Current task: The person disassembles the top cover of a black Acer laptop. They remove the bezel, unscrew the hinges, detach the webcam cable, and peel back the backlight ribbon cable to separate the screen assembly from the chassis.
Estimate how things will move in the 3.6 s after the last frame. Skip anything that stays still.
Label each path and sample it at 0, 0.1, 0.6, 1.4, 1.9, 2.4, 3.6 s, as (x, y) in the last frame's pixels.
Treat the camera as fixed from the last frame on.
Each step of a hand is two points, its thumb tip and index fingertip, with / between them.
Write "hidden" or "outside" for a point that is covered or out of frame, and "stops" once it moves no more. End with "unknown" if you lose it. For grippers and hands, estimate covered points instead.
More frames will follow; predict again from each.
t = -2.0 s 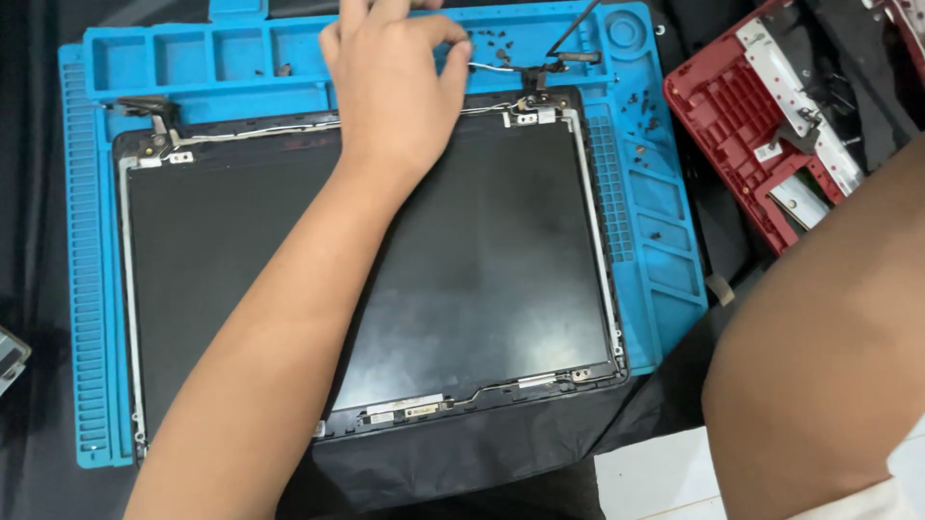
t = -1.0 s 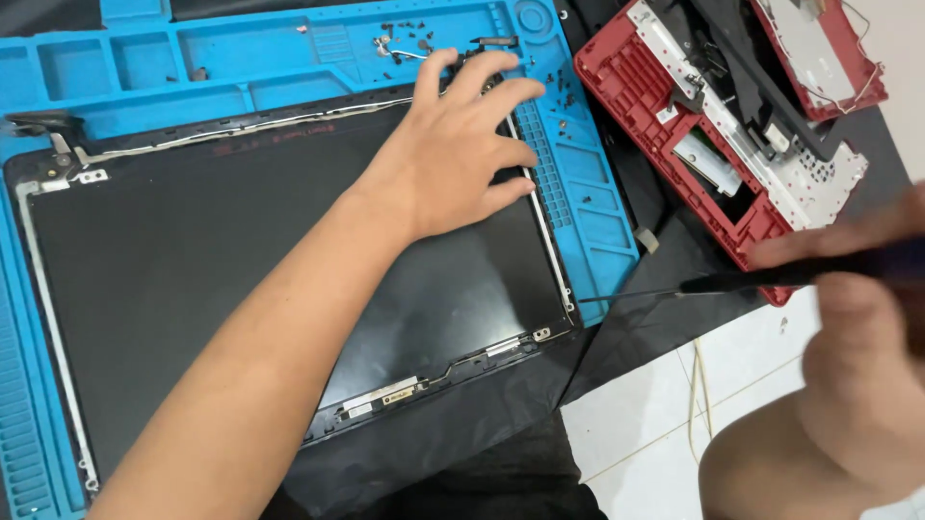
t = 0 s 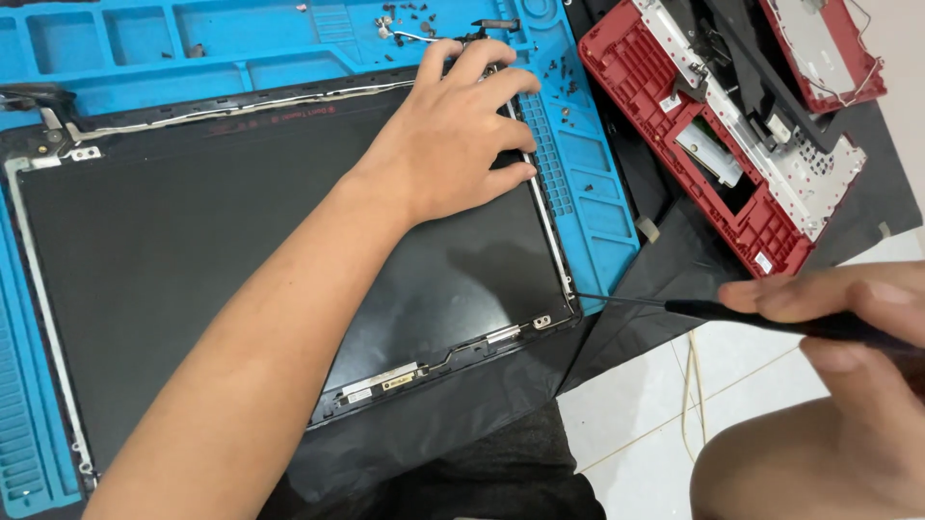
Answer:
black-handled screwdriver: (759, 316) (759, 315) (758, 294) (760, 289) (758, 284) (749, 291) (737, 291)
right hand: (835, 342)/(871, 295) (840, 340)/(868, 287) (839, 313)/(872, 254) (857, 300)/(872, 248) (854, 291)/(850, 255) (817, 293)/(865, 245) (749, 310)/(810, 265)

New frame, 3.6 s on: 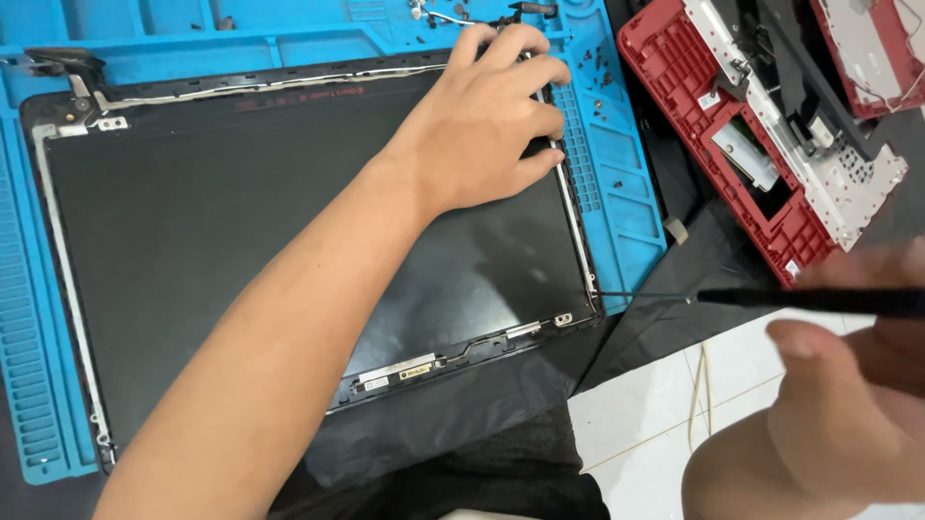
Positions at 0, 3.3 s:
black-handled screwdriver: (781, 299) (789, 196)
left hand: (553, 159)/(539, 144) outside
right hand: (794, 319)/(860, 278) (878, 205)/(892, 205)

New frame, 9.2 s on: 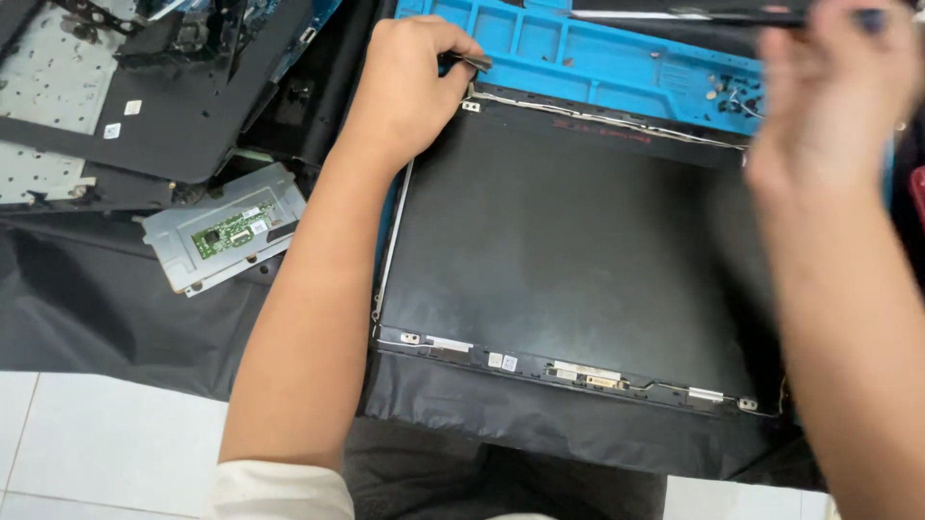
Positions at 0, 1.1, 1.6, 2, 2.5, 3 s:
black-handled screwdriver: (737, 19) (625, 42) (625, 42) (625, 42) hidden hidden
left hand: (468, 62)/(478, 54) (459, 84)/(471, 55) (476, 74)/(467, 61) unknown
right hand: (835, 21)/(835, 21) (500, 50)/(493, 44) (516, 99)/(516, 70) (555, 127)/(549, 109) (591, 96)/(589, 85) (593, 110)/(592, 97)

